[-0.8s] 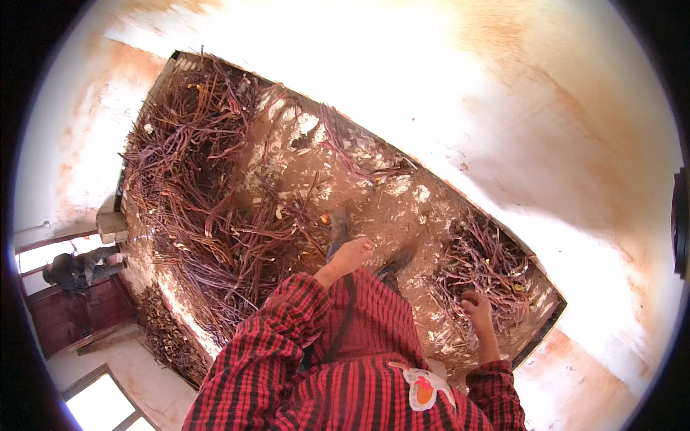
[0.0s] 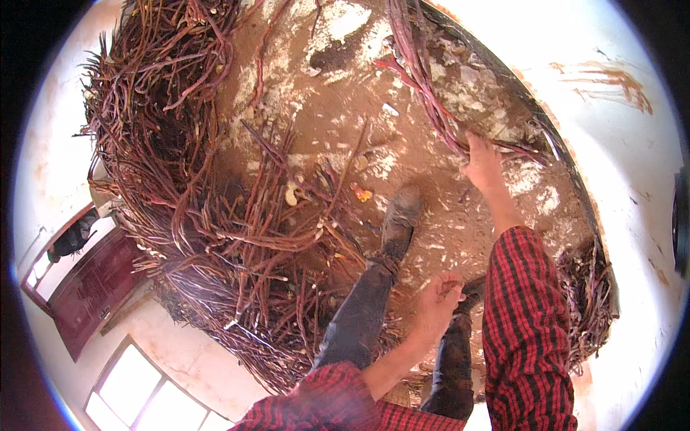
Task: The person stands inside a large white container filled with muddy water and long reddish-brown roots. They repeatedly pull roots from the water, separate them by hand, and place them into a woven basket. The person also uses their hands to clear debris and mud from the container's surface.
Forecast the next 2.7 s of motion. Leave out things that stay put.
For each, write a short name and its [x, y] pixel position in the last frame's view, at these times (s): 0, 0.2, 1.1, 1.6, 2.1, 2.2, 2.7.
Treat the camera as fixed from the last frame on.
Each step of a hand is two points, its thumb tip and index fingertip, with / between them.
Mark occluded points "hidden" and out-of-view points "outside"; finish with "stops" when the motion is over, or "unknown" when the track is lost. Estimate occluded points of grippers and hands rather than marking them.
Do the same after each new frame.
bundle of long reddish-brown roots: [425, 95] [410, 102] [429, 246] [420, 235] [419, 241] [434, 248] [536, 421]
thin root with orange tip: [444, 116] [444, 116] [444, 116] [444, 116] [453, 177] [476, 214] [534, 379]
left hand: [458, 287]/[459, 276] [449, 276]/[445, 263] [439, 264]/[438, 267] [443, 272]/[437, 267] [436, 266]/[434, 259] [440, 268]/[438, 261] [473, 312]/[481, 301]
right hand: [462, 165]/[471, 129] [456, 195]/[465, 175] [463, 298]/[459, 275] [488, 144]/[496, 112] [468, 236]/[464, 237] [462, 281]/[457, 272] [485, 382]/[486, 359]

